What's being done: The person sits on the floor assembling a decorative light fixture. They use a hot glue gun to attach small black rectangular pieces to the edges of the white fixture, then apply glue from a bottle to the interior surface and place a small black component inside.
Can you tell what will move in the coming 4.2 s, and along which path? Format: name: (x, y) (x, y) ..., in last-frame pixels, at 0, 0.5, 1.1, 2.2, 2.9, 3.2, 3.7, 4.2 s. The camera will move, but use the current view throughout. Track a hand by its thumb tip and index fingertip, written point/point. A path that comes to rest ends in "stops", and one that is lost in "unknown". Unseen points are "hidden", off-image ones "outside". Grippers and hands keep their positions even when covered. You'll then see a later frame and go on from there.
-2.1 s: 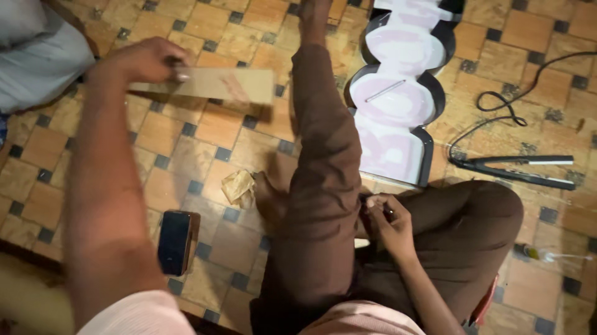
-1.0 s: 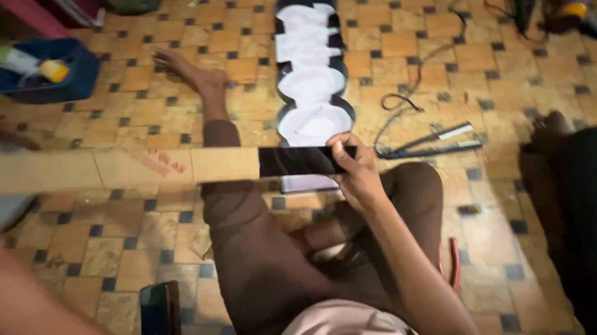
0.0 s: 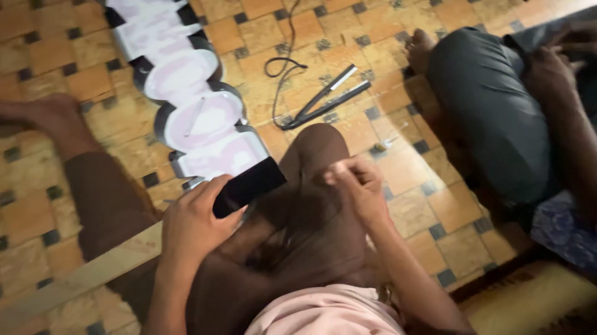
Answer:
long paper-covered black acrylic strip: (131, 253) (127, 253) (127, 243) (99, 260) (25, 267) (30, 262) (35, 272) (59, 276)
slim black hair straightener: (325, 100) (325, 100) (327, 99) (355, 35) (200, 97) (195, 148) (202, 152) (213, 147)
left hand: (243, 207)/(229, 176) (236, 201)/(218, 167) (227, 184)/(205, 153) (196, 191)/(170, 158) (118, 166)/(60, 127) (136, 187)/(86, 143) (144, 188)/(89, 146) (158, 184)/(106, 135)
right hand: (337, 167)/(333, 165) (395, 175)/(406, 169) (322, 92)/(344, 101) (345, 71)/(387, 12) (240, 138)/(232, 92) (230, 159)/(222, 122) (238, 157)/(230, 127) (251, 143)/(237, 126)

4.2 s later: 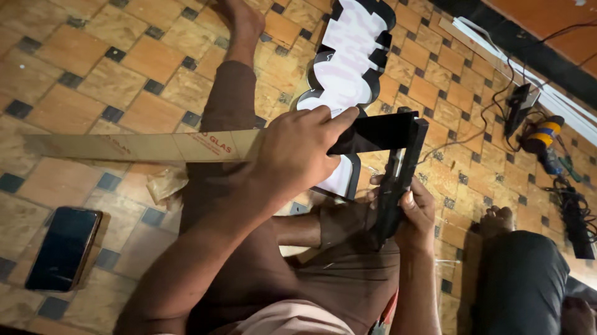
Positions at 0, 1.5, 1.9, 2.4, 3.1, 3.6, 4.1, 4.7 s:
long paper-covered black acrylic strip: (215, 146) (218, 159) (220, 169) (250, 72) (110, 87) (143, 76) (130, 81) (130, 81)
slim black hair straightener: (399, 177) (359, 188) (354, 197) (496, 152) (408, 178) (425, 147) (398, 170) (398, 170)
left hand: (333, 158)/(355, 107) (302, 166)/(320, 156) (319, 172)/(325, 167) (243, 70)/(244, 64) (208, 71)/(202, 61) (270, 26)/(259, 1) (265, 123)/(268, 110) (260, 129)/(260, 117)
right hand: (409, 194)/(390, 169) (337, 220)/(353, 193) (335, 227)/(352, 199) (462, 153)/(519, 140) (399, 187)/(403, 168) (412, 154)/(429, 157) (355, 168)/(356, 155) (524, 199)/(526, 198)

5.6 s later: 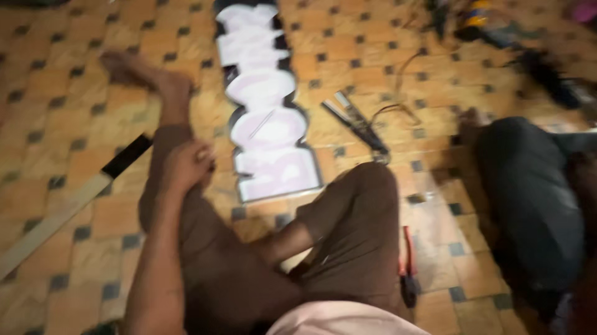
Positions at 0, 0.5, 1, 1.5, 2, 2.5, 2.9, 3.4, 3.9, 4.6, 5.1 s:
white letter-shaped fixture with black rim: (261, 91) (261, 91) (252, 102) stops
small black rectangular piece: hidden (324, 113) (299, 145) (284, 161) (281, 159) (282, 158) (282, 158) (278, 158) (276, 165) (302, 202) (299, 208)
left hand: (213, 154)/(209, 145) (319, 195)/(307, 185) (269, 218)/(262, 211) (272, 177)/(277, 166) (274, 176)/(280, 169) (275, 177)/(280, 168) (276, 177)/(282, 169) (271, 170)/(274, 162) (271, 151)/(268, 145) (306, 200)/(302, 185) (305, 198)/(300, 190)

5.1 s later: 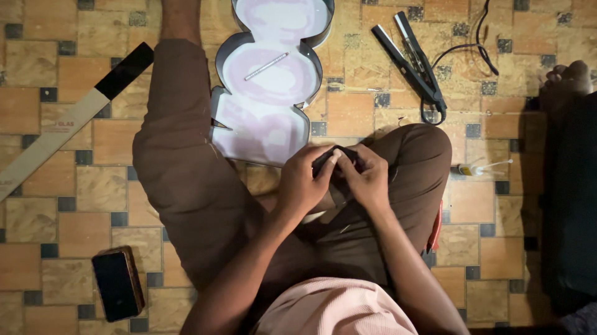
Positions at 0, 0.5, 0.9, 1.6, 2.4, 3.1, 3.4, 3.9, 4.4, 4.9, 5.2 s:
small black rectangular piece: (325, 160) (317, 184) (352, 118) (349, 91) (349, 91) (349, 91) (349, 91) (343, 91) stops
small black rectangular piece: (347, 154) (376, 188) (364, 179) (325, 168) (322, 184) (327, 172) (329, 169) (297, 84) (302, 105) (297, 97) (292, 96)
left hand: (336, 157)/(332, 144) (335, 184)/(340, 178) (346, 114)/(342, 104) (322, 170)/(317, 171) (316, 178)/(317, 181) (319, 170)/(322, 172) (324, 166)/(324, 169) (292, 85)/(294, 85) (307, 107)/(306, 106) (294, 87)/(294, 85) (294, 94)/(295, 80)
right hand: (338, 154)/(338, 154) (372, 177)/(361, 193) (357, 173)/(357, 167) (441, 54)/(450, 44) outside outside (416, 23)/(413, 18) (341, 94)/(346, 90) stops

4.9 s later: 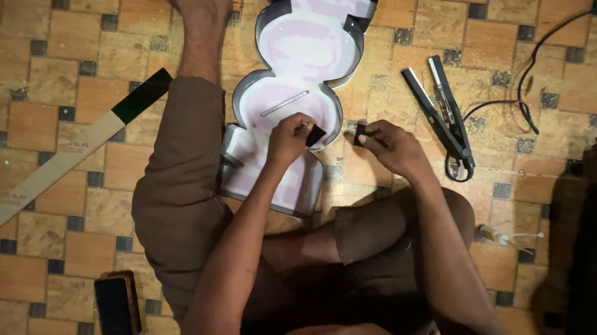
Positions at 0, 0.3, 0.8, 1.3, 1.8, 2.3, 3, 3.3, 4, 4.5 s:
small black rectangular piece: (314, 135) (309, 134) (317, 148) (317, 147) (326, 132) (321, 134) (312, 143) (316, 144) (316, 121) (313, 112)
left hand: (312, 124)/(313, 122) (312, 132)/(315, 119) (321, 156)/(322, 145) (321, 153)/(322, 143) (328, 132)/(317, 128) (313, 137)/(316, 130) (323, 144)/(320, 145) (326, 148)/(316, 148) (316, 119)/(310, 119) (306, 114)/(304, 112)
right hand: (361, 140)/(369, 133) (361, 141)/(369, 132) (359, 141)/(367, 132) (359, 141)/(367, 134) (339, 146)/(343, 123) (337, 136)/(335, 123) (376, 110)/(379, 102) (397, 129)/(401, 120) outside outside

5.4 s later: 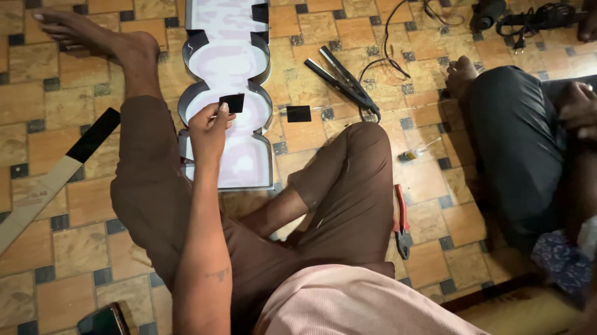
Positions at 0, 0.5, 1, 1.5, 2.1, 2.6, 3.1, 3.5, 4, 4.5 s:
wide-plate black hair straightener: (403, 82) (297, 66) (259, 121) (256, 130) (258, 129) (267, 128) (271, 131) (241, 132) (230, 133) (271, 132)
small black rectangular piece: (231, 103) (191, 73) (198, 86) (209, 99) (210, 90) (222, 100) (262, 108) (282, 112) (299, 116) (330, 80)
left hand: (226, 104)/(232, 107) (176, 72)/(168, 57) (186, 79)/(179, 76) (202, 89)/(193, 90) (200, 82)/(195, 84) (222, 121)/(222, 116) (225, 125)/(226, 116) (256, 138)/(257, 132) (263, 157)/(256, 145) (270, 167)/(259, 144)
right hand: (530, 74)/(530, 75) (309, 105)/(304, 91) (275, 142)/(262, 135) (276, 139)/(262, 147) (275, 138)/(264, 146) (282, 135)/(267, 146) (284, 137)/(273, 146) (266, 149)/(262, 142) (301, 118)/(302, 102) (339, 85)/(333, 68)

